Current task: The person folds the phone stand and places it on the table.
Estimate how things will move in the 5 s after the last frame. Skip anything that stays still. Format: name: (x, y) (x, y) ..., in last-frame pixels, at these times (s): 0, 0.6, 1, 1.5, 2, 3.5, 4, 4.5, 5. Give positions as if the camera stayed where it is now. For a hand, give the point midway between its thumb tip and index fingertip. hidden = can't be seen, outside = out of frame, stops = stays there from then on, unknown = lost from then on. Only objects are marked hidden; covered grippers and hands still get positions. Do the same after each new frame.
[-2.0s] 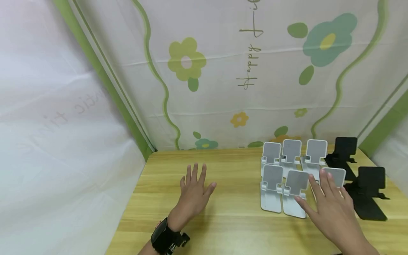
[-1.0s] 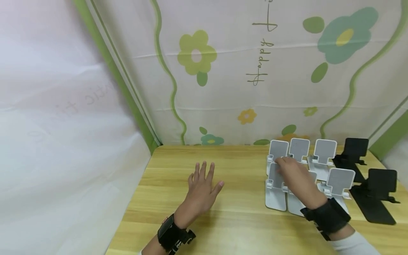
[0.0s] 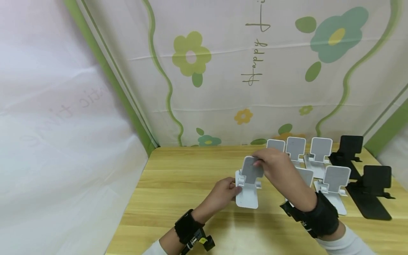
white folding phone stand: (249, 182) (246, 176) (246, 174) (245, 176) (247, 177) (233, 169) (232, 167) (230, 167) (232, 170)
left hand: (242, 187) (241, 185) (240, 182) (240, 184) (242, 185) (230, 171) (228, 169) (224, 166) (226, 169)
right hand: (253, 162) (246, 159) (244, 165) (244, 165) (244, 165) (235, 172) (231, 179) (239, 158) (238, 166)

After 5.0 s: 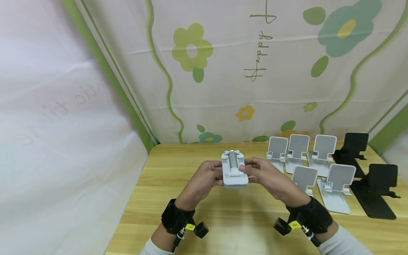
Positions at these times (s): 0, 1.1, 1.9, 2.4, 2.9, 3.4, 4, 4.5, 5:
white folding phone stand: (234, 169) (237, 171) (236, 169) (176, 158) (161, 159) (160, 161) (158, 164) stops
white folding phone stand: (304, 185) (304, 185) (304, 185) (304, 185) (303, 187) (301, 185) (289, 176) (264, 173) (255, 173)
left hand: (228, 168) (231, 168) (236, 177) (177, 167) (161, 167) (159, 169) (183, 158) (242, 172) (248, 181)
right hand: (241, 165) (242, 170) (241, 173) (285, 166) (299, 169) (301, 170) (289, 164) (269, 159) (262, 157)

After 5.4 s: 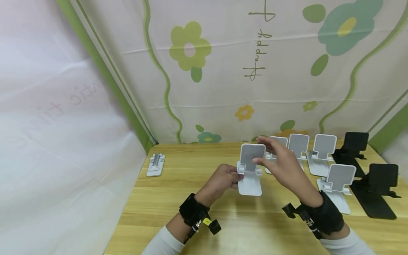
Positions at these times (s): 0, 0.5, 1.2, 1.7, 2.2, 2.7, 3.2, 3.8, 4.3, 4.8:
white folding phone stand: (251, 170) (255, 169) (253, 171) (253, 172) (250, 173) (241, 167) (241, 165) (244, 166) stops
left hand: (246, 178) (250, 175) (249, 178) (249, 179) (246, 177) (238, 168) (238, 167) (239, 167) (240, 165) (243, 164)
right hand: (256, 152) (255, 157) (253, 158) (252, 155) (252, 154) (246, 169) (245, 176) (253, 160) stops

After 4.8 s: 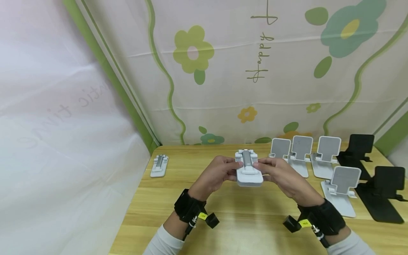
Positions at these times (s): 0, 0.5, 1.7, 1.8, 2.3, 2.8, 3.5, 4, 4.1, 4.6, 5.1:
white folding phone stand: (249, 168) (249, 171) (248, 165) (245, 165) (196, 155) (177, 159) (177, 162) stops
white folding phone stand: (342, 191) (342, 191) (342, 191) (342, 191) (342, 191) (342, 191) (336, 189) (336, 190) (337, 190) (318, 178) (264, 169)
left hand: (245, 166) (245, 167) (249, 174) (244, 173) (197, 163) (180, 167) (179, 171) (180, 170) (179, 169) (194, 163) (249, 174)
right hand: (254, 164) (256, 168) (254, 169) (256, 168) (306, 155) (340, 170) (346, 174) (347, 171) (347, 171) (330, 160) (278, 154)

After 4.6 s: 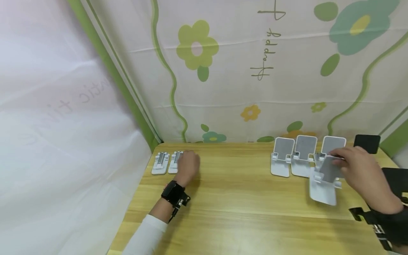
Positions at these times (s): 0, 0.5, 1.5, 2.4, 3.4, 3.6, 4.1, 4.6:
white folding phone stand: (326, 180) (272, 171) (259, 170) (262, 176) (246, 164) (245, 164) (247, 167) (252, 168)
left hand: (196, 162) (252, 174) (256, 177) (261, 183) (243, 168) (242, 167) (244, 169) (248, 170)
right hand: (336, 161) (283, 154) (261, 157) (264, 159) (248, 175) (248, 178) (257, 162) (259, 164)

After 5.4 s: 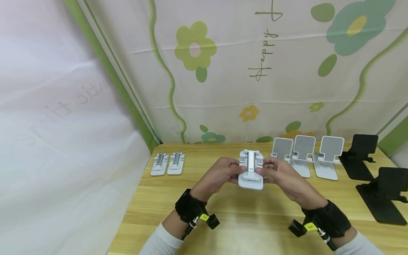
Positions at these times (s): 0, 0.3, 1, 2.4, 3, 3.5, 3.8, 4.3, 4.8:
white folding phone stand: (251, 169) (252, 165) (244, 165) (195, 157) (195, 158) stops
black folding phone stand: (387, 195) (387, 195) (387, 195) hidden hidden (358, 181) (298, 172) (271, 170) (267, 164)
left hand: (248, 169) (253, 172) (243, 175) (196, 168) (197, 168) (212, 158) (248, 165) (259, 177) (259, 176)

